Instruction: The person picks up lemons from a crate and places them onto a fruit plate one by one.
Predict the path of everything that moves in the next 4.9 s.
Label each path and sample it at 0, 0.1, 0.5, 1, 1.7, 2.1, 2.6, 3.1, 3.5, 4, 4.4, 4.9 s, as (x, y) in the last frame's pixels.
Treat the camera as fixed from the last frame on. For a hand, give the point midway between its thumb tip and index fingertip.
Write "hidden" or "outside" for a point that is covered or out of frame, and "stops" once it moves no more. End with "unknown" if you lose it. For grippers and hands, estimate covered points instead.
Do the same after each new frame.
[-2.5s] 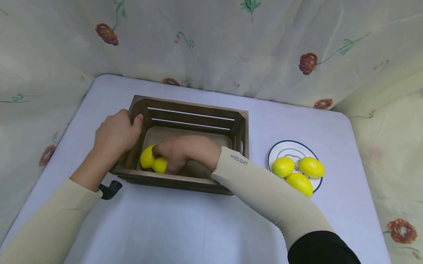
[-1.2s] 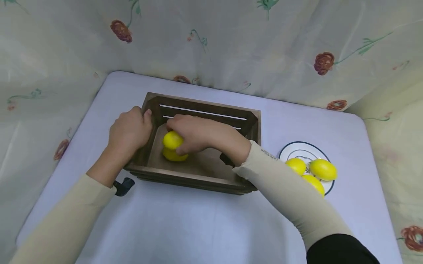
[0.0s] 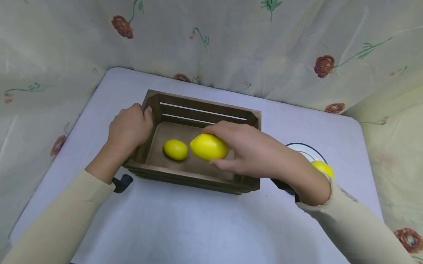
yellow lemon: (210, 147) (213, 150) (239, 162) (302, 171) (321, 161) (307, 149) (300, 149) stops
right hand: (213, 149) (217, 151) (240, 161) (298, 169) (316, 157) (304, 147) (298, 148) (294, 149) (291, 142) (273, 128) (238, 127) (200, 142)

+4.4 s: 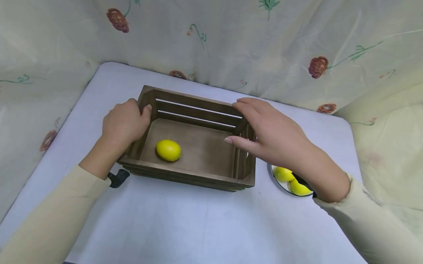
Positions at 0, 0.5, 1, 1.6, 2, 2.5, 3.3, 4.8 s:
yellow lemon: (169, 150) (169, 150) (169, 150) (164, 152) (162, 154) (161, 156) (163, 158) (193, 139)
right hand: (235, 124) (197, 140) (171, 147) (167, 147) (164, 149) (168, 152) (172, 155) (194, 142)

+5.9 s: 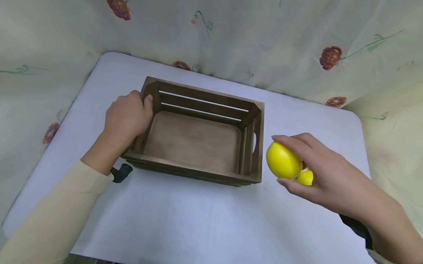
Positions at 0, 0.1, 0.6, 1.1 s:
yellow lemon: (284, 160) (294, 166) (328, 182) (340, 186)
right hand: (277, 160) (287, 166) (320, 178) (331, 181)

